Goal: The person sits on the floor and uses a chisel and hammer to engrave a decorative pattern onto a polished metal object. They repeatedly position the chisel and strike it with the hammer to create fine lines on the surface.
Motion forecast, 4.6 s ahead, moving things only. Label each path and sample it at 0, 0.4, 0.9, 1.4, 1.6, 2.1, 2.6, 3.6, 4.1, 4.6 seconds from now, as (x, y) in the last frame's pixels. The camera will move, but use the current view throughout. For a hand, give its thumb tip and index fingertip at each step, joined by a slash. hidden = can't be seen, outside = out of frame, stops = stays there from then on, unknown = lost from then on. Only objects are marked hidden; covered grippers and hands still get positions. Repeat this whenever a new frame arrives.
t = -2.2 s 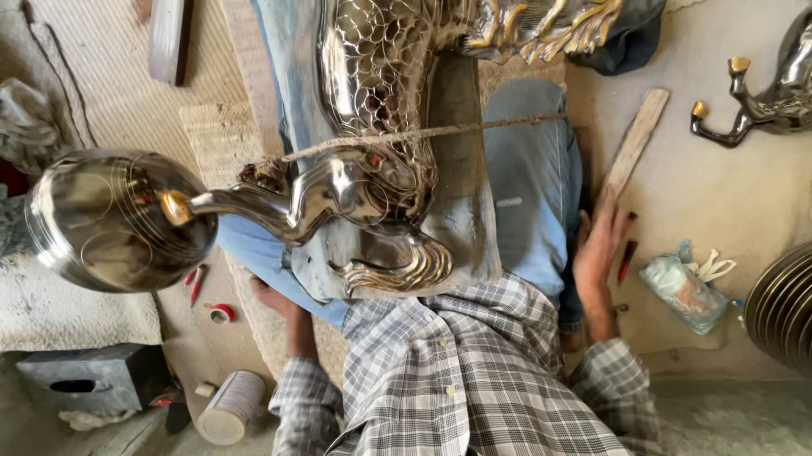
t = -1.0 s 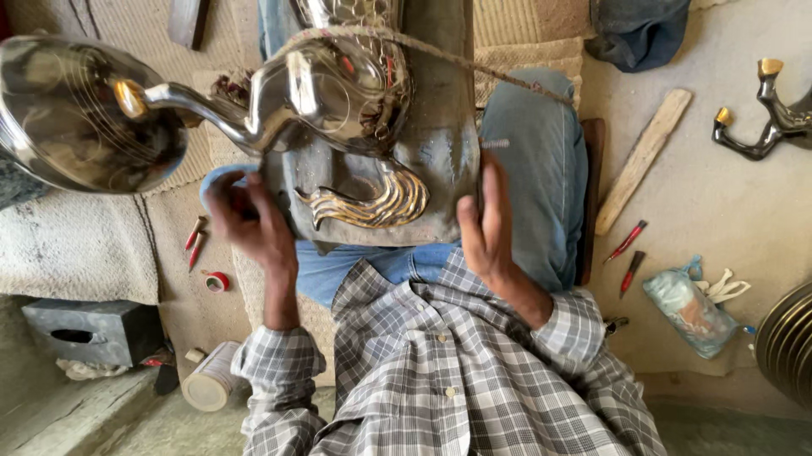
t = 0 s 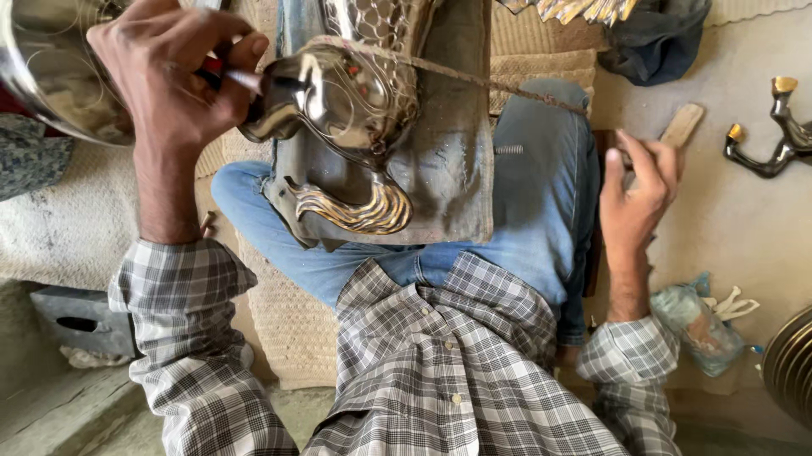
polished metal horse statue on a ball base: (362, 70) (362, 70) (362, 70) (362, 70) (364, 83) (365, 79) (368, 88) (377, 59) outside outside
red-banded engraving chisel: (228, 73) (341, 87) (409, 78) (448, 111) (368, 222) (381, 240) (378, 265) (367, 278) (327, 190) (425, 90)
dark wooden mallet bar: (599, 209) (603, 185) (684, 244) (680, 194) (631, 193) (611, 151) (611, 151) (611, 151) (611, 151) (605, 183)
flat light wooden stick: (667, 149) (667, 149) (667, 149) (667, 149) (667, 149) (656, 165) (500, 184) (505, 49) stops
left hand: (231, 47)/(227, 48) (326, 92)/(346, 56) (412, 112)/(403, 64) (405, 123)/(431, 94) (388, 222)/(365, 189) (393, 232)/(373, 199) (396, 260)/(370, 217) (390, 273)/(362, 227) (313, 195)/(326, 151) (427, 109)/(435, 56)
right hand: (611, 153)/(619, 137) (596, 231)/(614, 195) (692, 260)/(768, 236) (591, 237)/(640, 221) (610, 238)/(637, 229) (618, 203)/(661, 174) (549, 196)/(533, 189) (426, 370)/(396, 331) (481, 290)/(484, 279) (595, 217)/(615, 182)

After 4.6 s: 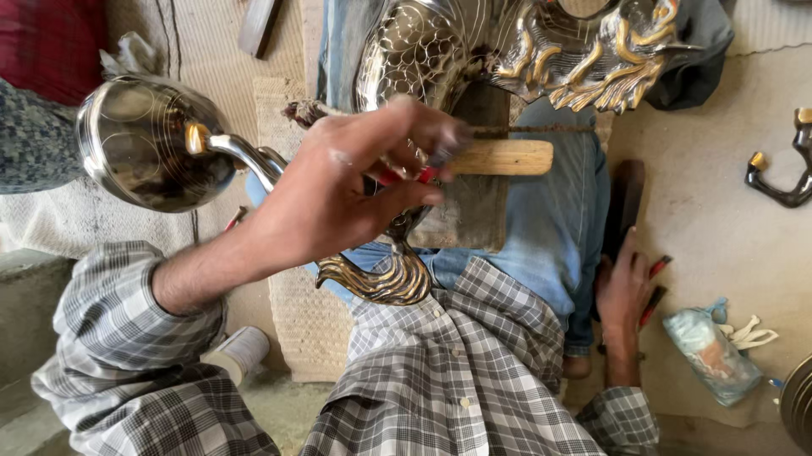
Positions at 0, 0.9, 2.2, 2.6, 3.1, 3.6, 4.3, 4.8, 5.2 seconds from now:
red-banded engraving chisel: (434, 165) (508, 214) (493, 179) (445, 160) (411, 173) (414, 179) (428, 176) (437, 174) (477, 180)
dark wooden mallet bar: (620, 222) (635, 266) (701, 249) (592, 147) (739, 75) (561, 127) (550, 162) (676, 120) (594, 184)
left hand: (435, 179)/(445, 138) (479, 229)/(550, 211) (469, 198)/(519, 152) (435, 172)/(453, 127) (411, 184)/(416, 142) (421, 188)/(410, 153) (424, 188)/(399, 160) (436, 184)/(448, 150) (462, 188)/(495, 156)
right hand: (609, 253)/(632, 221) (549, 289)/(587, 272) (631, 249)/(734, 220) (664, 220)/(679, 146) (687, 175)/(670, 106) (677, 172)/(613, 122) (639, 195)/(625, 128) (665, 210)/(668, 133) (625, 234)/(663, 170)

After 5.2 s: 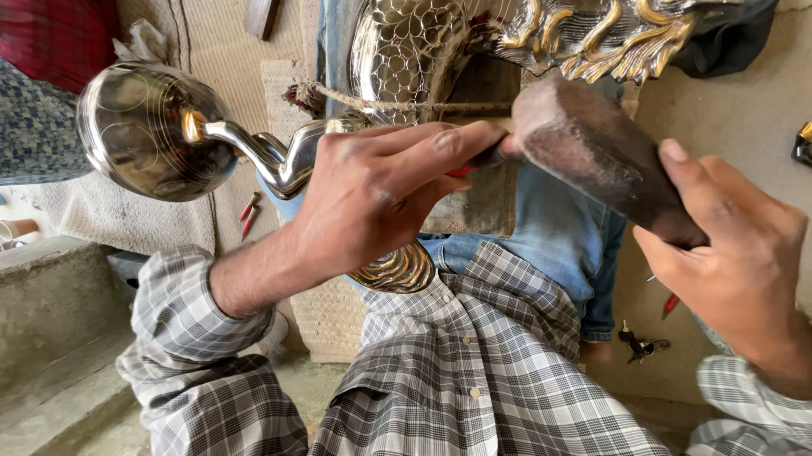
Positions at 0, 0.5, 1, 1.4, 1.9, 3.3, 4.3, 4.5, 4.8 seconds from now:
red-banded engraving chisel: (476, 162) (506, 184) (506, 203) (505, 217) (433, 172) (520, 190) (501, 226) (513, 200) (511, 221)
dark wooden mallet bar: (606, 158) (666, 203) (586, 226) (613, 242) (670, 157) (685, 180) (577, 236) (612, 221) (669, 276)
left hand: (461, 172)/(492, 135) (476, 198)/(551, 171) (494, 224)/(540, 198) (479, 213)/(524, 202) (441, 180)/(443, 144) (440, 165)/(542, 171) (463, 217)/(530, 222) (475, 203)/(541, 194) (475, 215)/(503, 221)
right hand: (644, 210)/(684, 139) (572, 245)/(667, 197) (555, 249)/(635, 223) (554, 251)/(631, 247) (577, 229)/(652, 190) (576, 239)/(693, 212) (518, 252)/(601, 245) (526, 249)/(617, 222) (553, 252)/(670, 266)

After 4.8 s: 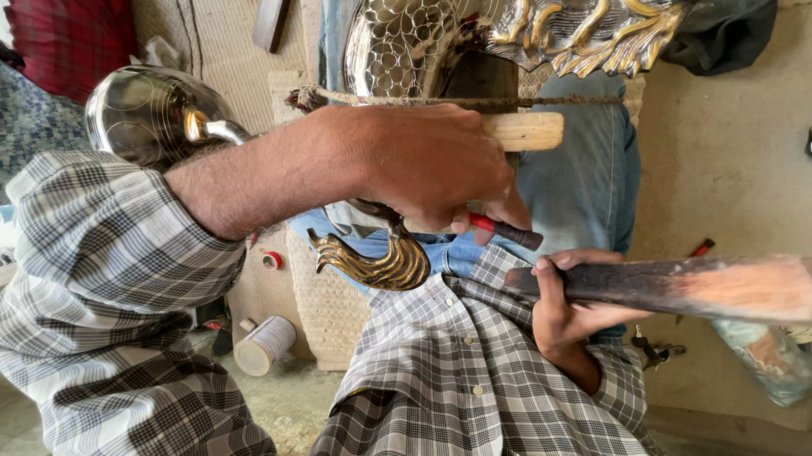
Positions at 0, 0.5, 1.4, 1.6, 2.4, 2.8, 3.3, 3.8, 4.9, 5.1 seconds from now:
red-banded engraving chisel: (500, 228) (505, 186) (472, 225) (471, 209) (451, 171) (394, 155) (371, 155) (371, 167) (477, 218) (469, 201)
dark wooden mallet bar: (666, 286) (619, 250) (616, 272) (614, 257) (602, 165) (594, 141) (566, 97) (558, 96) (696, 293) (616, 257)
left hand: (464, 222)/(492, 228) (481, 184)/(542, 175) (443, 232)/(513, 225) (440, 223)/(504, 194) (428, 200)/(464, 139) (396, 184)/(390, 120) (382, 174)/(358, 108) (384, 185)/(357, 135) (445, 233)/(514, 208) (439, 198)/(499, 197)
right hand: (550, 261)/(667, 276) (537, 256)/(631, 248) (589, 267)/(628, 259) (598, 257)/(655, 244) (609, 217)/(647, 163) (656, 193)/(675, 197) (676, 135)/(634, 50) (674, 143)/(603, 57) (580, 253)/(624, 248) (574, 254)/(619, 238)

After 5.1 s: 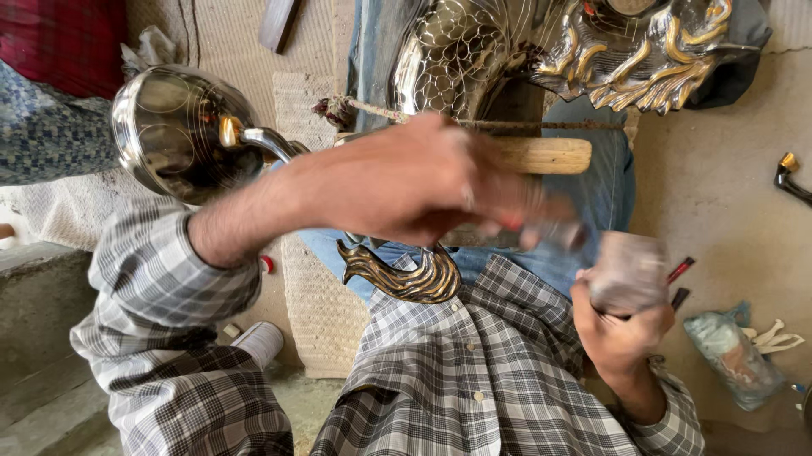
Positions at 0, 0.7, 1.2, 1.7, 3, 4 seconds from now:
polished metal horse statue on a ball base: (438, 89) (438, 89) (438, 89) (438, 89) (434, 121) (424, 118)
red-banded engraving chisel: (535, 228) (443, 116) (448, 129) (471, 253) (491, 223) (555, 215)
dark wooden mallet bar: (628, 276) (690, 297) (697, 289) (592, 300) (605, 275) (605, 275)
left hand: (500, 222)/(570, 227) (443, 162)/(449, 88) (439, 173)/(459, 97) (441, 253)/(470, 233) (399, 252)/(398, 243) (390, 258)/(387, 248)
right hand: (586, 272)/(631, 259) (607, 260)/(664, 250) (624, 270)/(656, 266) (613, 288)/(630, 258) (456, 212)/(472, 218) (526, 211)/(541, 219)

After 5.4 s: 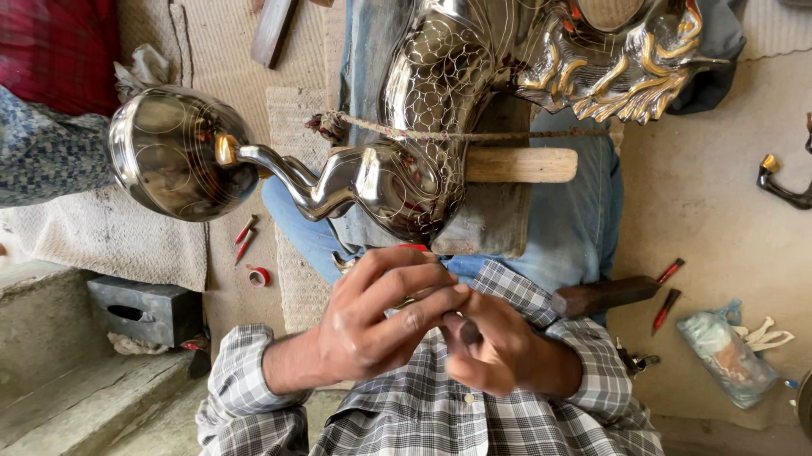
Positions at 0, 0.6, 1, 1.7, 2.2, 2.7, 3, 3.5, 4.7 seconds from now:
red-banded engraving chisel: (454, 324) (461, 235) (396, 246) (418, 283) (443, 249) (442, 261) (443, 261) (441, 261) (419, 278)
left hand: (448, 317)/(454, 288) (432, 251)/(453, 229) (376, 249)/(375, 230) (408, 299)/(400, 269) (382, 282)/(365, 254) (385, 289)/(379, 264) (387, 289)/(380, 265) (389, 289)/(382, 265) (392, 285)/(384, 268)
right hand: (445, 315)/(441, 351) (551, 304)/(562, 288) (477, 254)/(451, 203) (382, 343)/(367, 313) (423, 235)/(438, 230) (410, 232)/(413, 236) (412, 231)/(412, 236) (411, 235)/(415, 240) (381, 247)/(385, 251)

